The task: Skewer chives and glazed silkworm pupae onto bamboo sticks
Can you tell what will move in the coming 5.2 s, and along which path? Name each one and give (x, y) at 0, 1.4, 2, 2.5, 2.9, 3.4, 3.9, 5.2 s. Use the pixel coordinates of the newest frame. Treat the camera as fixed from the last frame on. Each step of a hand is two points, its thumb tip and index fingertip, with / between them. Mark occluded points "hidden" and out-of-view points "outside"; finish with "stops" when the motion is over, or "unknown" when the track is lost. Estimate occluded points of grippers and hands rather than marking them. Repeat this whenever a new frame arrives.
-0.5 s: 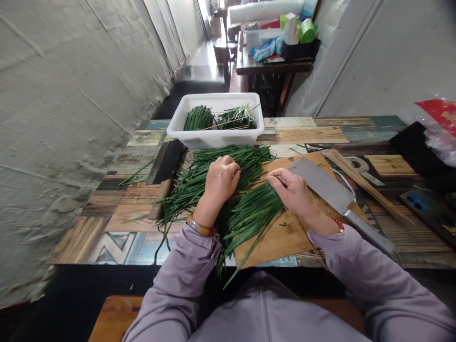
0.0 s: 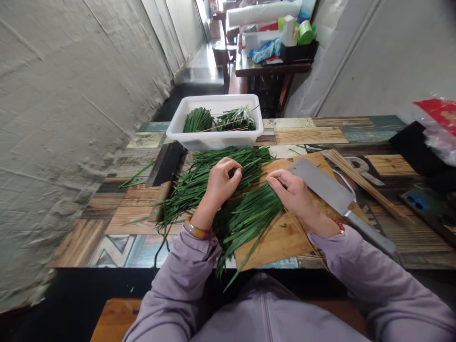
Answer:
single green chive leaf: (232, 176) (247, 180) (257, 179) (259, 178) stops
left hand: (238, 169)/(243, 173) (253, 174)/(249, 179) (259, 178)/(260, 179) stops
right hand: (269, 179)/(267, 183) (270, 177)/(266, 180) (270, 177)/(266, 180) (271, 176)/(267, 181) (271, 176)/(268, 181) (270, 177)/(268, 180) (271, 177)/(266, 173) (269, 179)/(269, 181)

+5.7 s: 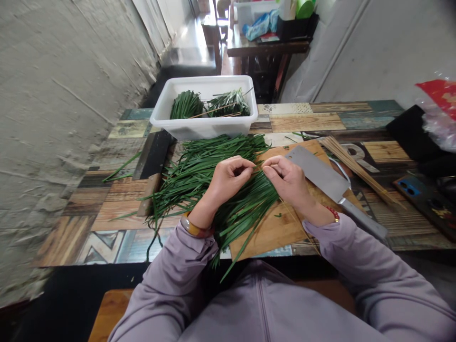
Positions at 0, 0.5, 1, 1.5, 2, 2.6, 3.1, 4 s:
right hand: (263, 168)/(264, 172) (263, 167)/(264, 171) (263, 168)/(264, 171) (263, 168)/(264, 171) (263, 167)/(264, 170) (265, 167)/(260, 155) (264, 167)/(260, 167) (266, 165)/(262, 168)

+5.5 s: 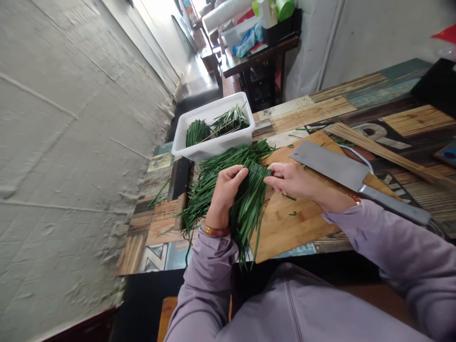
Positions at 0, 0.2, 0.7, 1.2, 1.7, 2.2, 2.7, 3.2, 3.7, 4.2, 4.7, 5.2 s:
bamboo skewer threaded with chives: (252, 193) (251, 194) (242, 184) (233, 189) (240, 196) (244, 202) (248, 209) (263, 221) (258, 199) (260, 197) (263, 199) (262, 195)
left hand: (251, 170)/(245, 181) (249, 171)/(244, 181) (232, 169)/(236, 169) (214, 183)/(229, 165) (228, 187)/(239, 176) (231, 191)/(240, 181) (242, 196)/(248, 189) (263, 213)/(259, 210) (225, 163)/(227, 158) (234, 157)/(234, 157) (232, 155)/(236, 156) (246, 163)/(252, 161)
right hand: (264, 181)/(268, 182) (264, 178)/(271, 180) (262, 164)/(261, 165) (247, 160)/(251, 161) (228, 161)/(236, 155) (225, 163)/(236, 159) (236, 168)/(243, 167) (271, 184)/(276, 183) (263, 170)/(265, 173) (263, 169)/(261, 174) (265, 169)/(263, 173) (268, 166)/(266, 171)

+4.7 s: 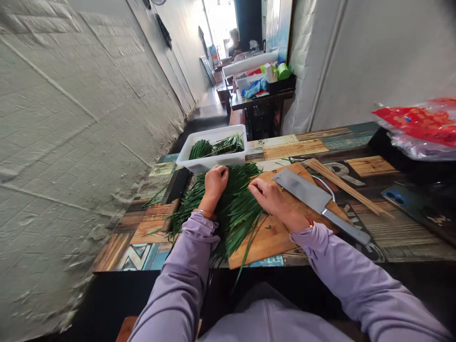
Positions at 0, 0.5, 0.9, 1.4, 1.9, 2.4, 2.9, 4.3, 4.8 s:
single green chive leaf: hidden (238, 178) (247, 184) (248, 185) (249, 184) (249, 184) (249, 184) (252, 186) hidden
left hand: (226, 172)/(230, 173) (236, 179)/(241, 178) (244, 185)/(248, 185) (246, 186)/(250, 186) (246, 186)/(249, 186) (246, 186)/(250, 187) (246, 186)/(250, 187) (248, 190)/(253, 192) (227, 177)/(232, 176)

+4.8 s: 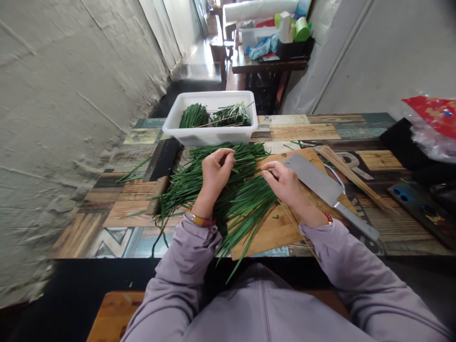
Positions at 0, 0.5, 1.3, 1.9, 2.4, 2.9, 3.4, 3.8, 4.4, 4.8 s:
left hand: (231, 155)/(237, 155) (239, 162)/(240, 164) (252, 168)/(256, 171) (253, 169)/(259, 170) (254, 169)/(260, 171) (254, 170)/(259, 172) (256, 174)/(261, 177) (233, 156)/(238, 155) (237, 164)/(240, 167) (237, 165)/(241, 163)

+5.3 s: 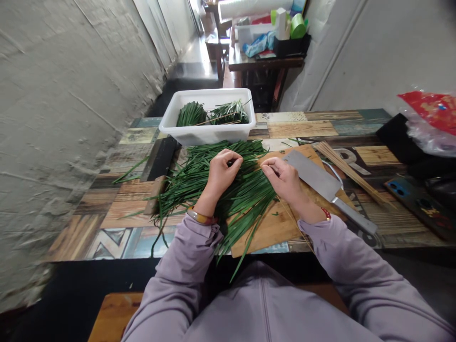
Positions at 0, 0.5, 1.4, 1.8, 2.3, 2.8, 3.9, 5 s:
single green chive leaf: (238, 161) (239, 162) (251, 165) (251, 162) (251, 162) stops
left hand: (240, 159)/(242, 164) (240, 161)/(243, 164) (249, 168)/(250, 167) (250, 168)/(250, 160) (253, 166)/(251, 169) stops

